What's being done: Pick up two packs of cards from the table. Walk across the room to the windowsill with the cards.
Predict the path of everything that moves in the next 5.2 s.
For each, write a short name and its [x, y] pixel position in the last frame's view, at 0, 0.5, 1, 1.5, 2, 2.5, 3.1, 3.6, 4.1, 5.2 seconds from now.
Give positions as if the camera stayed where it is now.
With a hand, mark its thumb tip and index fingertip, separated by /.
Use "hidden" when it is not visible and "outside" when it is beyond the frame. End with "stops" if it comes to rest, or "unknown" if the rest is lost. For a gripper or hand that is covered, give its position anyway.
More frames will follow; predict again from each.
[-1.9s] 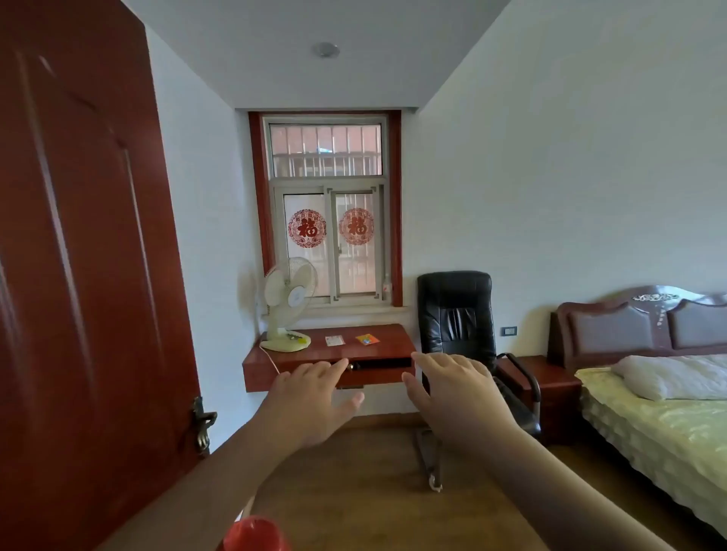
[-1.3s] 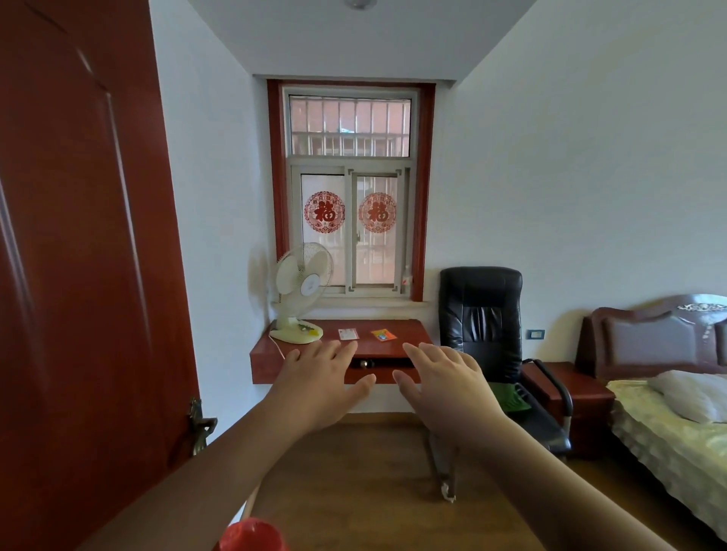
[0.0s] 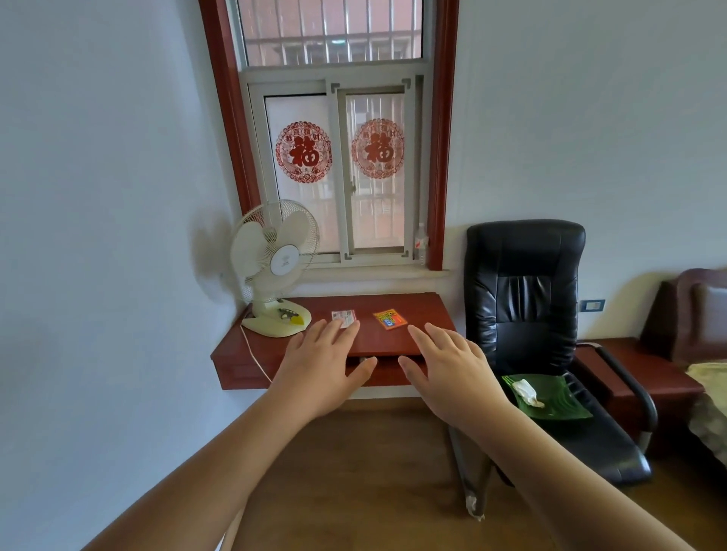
white packet with barcode and red border: [343, 318] [343, 318] [343, 318] [343, 318] [343, 318] [343, 318] [343, 318] [345, 321] [347, 317] [343, 299]
orange packet with cartoon print: [390, 318] [390, 318] [390, 318] [390, 318] [390, 318] [390, 318] [390, 318] [390, 324] [388, 319] [371, 304]
left hand: [372, 355]/[354, 314] [344, 304]/[336, 280] [355, 290]/[349, 274] [365, 289]/[359, 280] [354, 307]/[353, 301] [350, 314]/[348, 312] [344, 320]/[330, 318] [348, 321]/[329, 325] [350, 319]/[343, 321] [340, 296]/[343, 297]
right hand: [398, 353]/[410, 319] [359, 293]/[370, 275] [367, 282]/[375, 270] [382, 285]/[385, 277] [375, 305]/[380, 295] [373, 311]/[379, 302] [390, 315]/[401, 315] [388, 320]/[406, 319] [388, 318]/[393, 317] [371, 299]/[371, 304]

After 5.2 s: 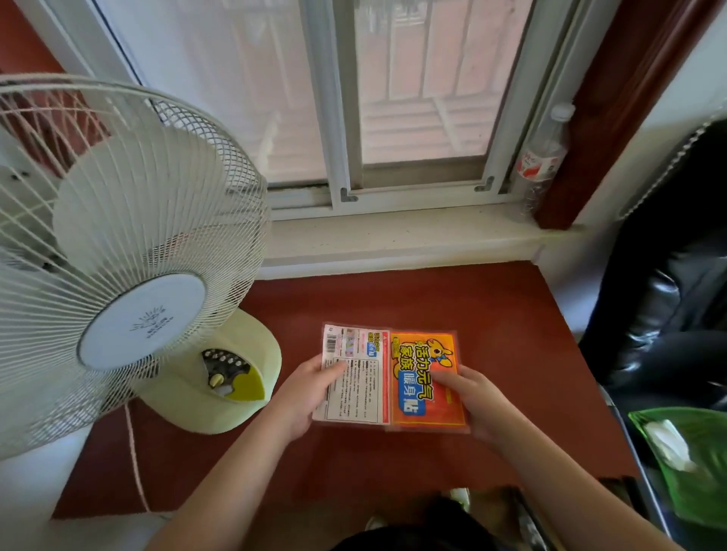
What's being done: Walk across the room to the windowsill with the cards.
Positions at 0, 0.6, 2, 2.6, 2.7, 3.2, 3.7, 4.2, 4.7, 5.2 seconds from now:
white packet with barcode and red border: [353, 375] [528, 417] outside hidden hidden hidden hidden hidden hidden hidden
orange packet with cartoon print: [427, 379] [630, 489] hidden hidden hidden hidden hidden hidden hidden hidden
left hand: [345, 364]/[354, 363] [519, 395]/[528, 401] outside unknown
right hand: [427, 370]/[424, 370] [633, 479]/[621, 470] unknown

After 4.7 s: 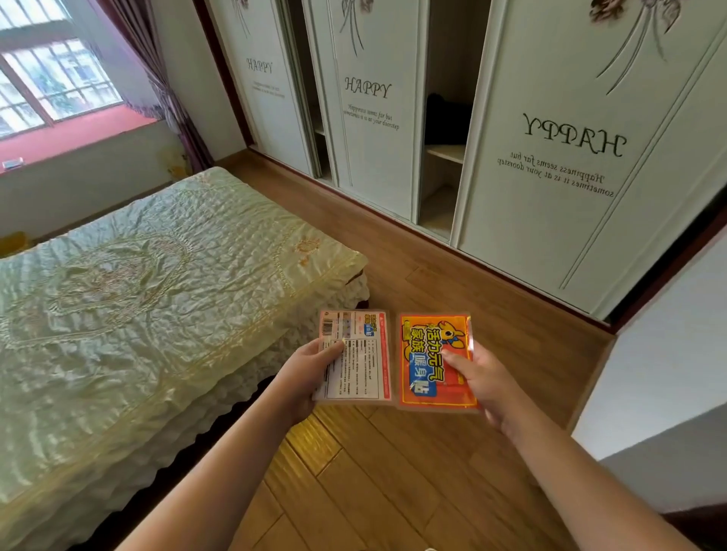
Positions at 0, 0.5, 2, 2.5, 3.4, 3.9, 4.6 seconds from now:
white packet with barcode and red border: [354, 356] [364, 286] [389, 164] [367, 145] [352, 116] [341, 110] [295, 103]
orange packet with cartoon print: [437, 361] [436, 288] [431, 161] [403, 137] [383, 108] [368, 103] [322, 95]
left hand: [342, 344]/[353, 345] [354, 278]/[362, 279] [385, 160]/[387, 161] [363, 141]/[365, 143] [349, 113]/[349, 116] [338, 105]/[337, 110] [292, 101]/[292, 103]
right hand: [440, 350]/[437, 344] [438, 278]/[437, 276] [432, 153]/[430, 155] [404, 130]/[402, 133] [383, 102]/[380, 105] [368, 98]/[365, 100] [322, 91]/[319, 91]

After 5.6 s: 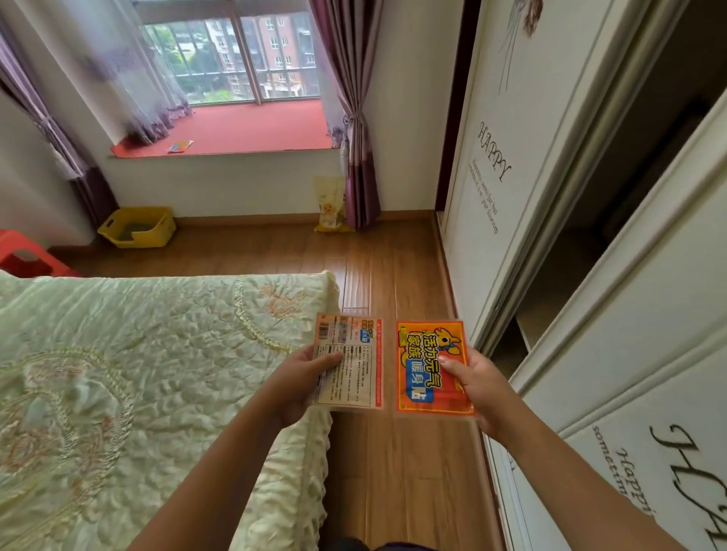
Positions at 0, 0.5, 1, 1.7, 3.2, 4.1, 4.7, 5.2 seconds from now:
white packet with barcode and red border: [349, 361] [321, 270] [316, 209] [340, 149] [261, 100] [185, 107] [145, 108] [128, 99]
orange packet with cartoon print: [434, 367] [386, 270] [364, 210] [380, 151] [286, 95] [208, 98] [173, 100] [151, 93]
left hand: [340, 356]/[347, 351] [315, 266]/[321, 264] [311, 205]/[315, 206] [337, 145]/[339, 149] [258, 96]/[258, 99] [181, 104]/[180, 106] [140, 106]/[140, 107] [124, 96]/[124, 99]
right hand: [438, 357]/[434, 348] [389, 261]/[386, 257] [367, 201]/[367, 199] [381, 145]/[381, 144] [285, 91]/[283, 91] [206, 93]/[205, 95] [170, 96]/[169, 97] [149, 90]/[148, 91]

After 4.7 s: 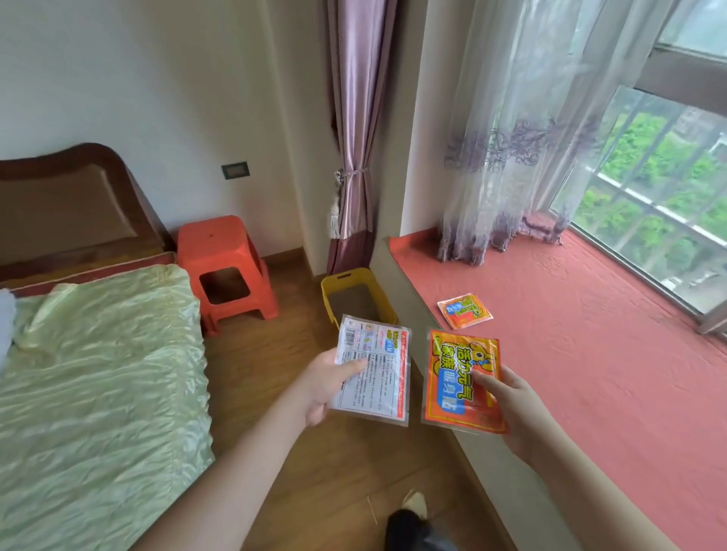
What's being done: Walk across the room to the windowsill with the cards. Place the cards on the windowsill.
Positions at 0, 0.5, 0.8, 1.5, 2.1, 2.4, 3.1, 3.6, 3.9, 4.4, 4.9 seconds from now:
white packet with barcode and red border: [373, 370] [404, 276] [406, 248] [440, 215] [481, 241] [481, 257] [476, 281] [463, 304] stops
orange packet with cartoon print: [465, 382] [462, 288] [461, 265] [481, 255] [512, 277] [508, 283] hidden hidden hidden hidden hidden
left hand: [366, 361]/[370, 353] [401, 269]/[403, 267] [404, 241]/[406, 240] [436, 206]/[445, 212] [480, 230]/[486, 239] [482, 246]/[485, 253] [476, 274]/[478, 277] [458, 290]/[454, 299] [460, 294]/[459, 296] [459, 296]/[457, 299] [462, 290]/[459, 293]
right hand: [469, 369]/[467, 363] [465, 279]/[463, 276] [465, 257]/[462, 255] [497, 252]/[490, 248] [525, 279]/[521, 273] [520, 283]/[516, 280] [493, 283]/[489, 280] [481, 313]/[481, 313] [480, 318]/[479, 318] [480, 320]/[477, 320] [486, 318]/[483, 319]

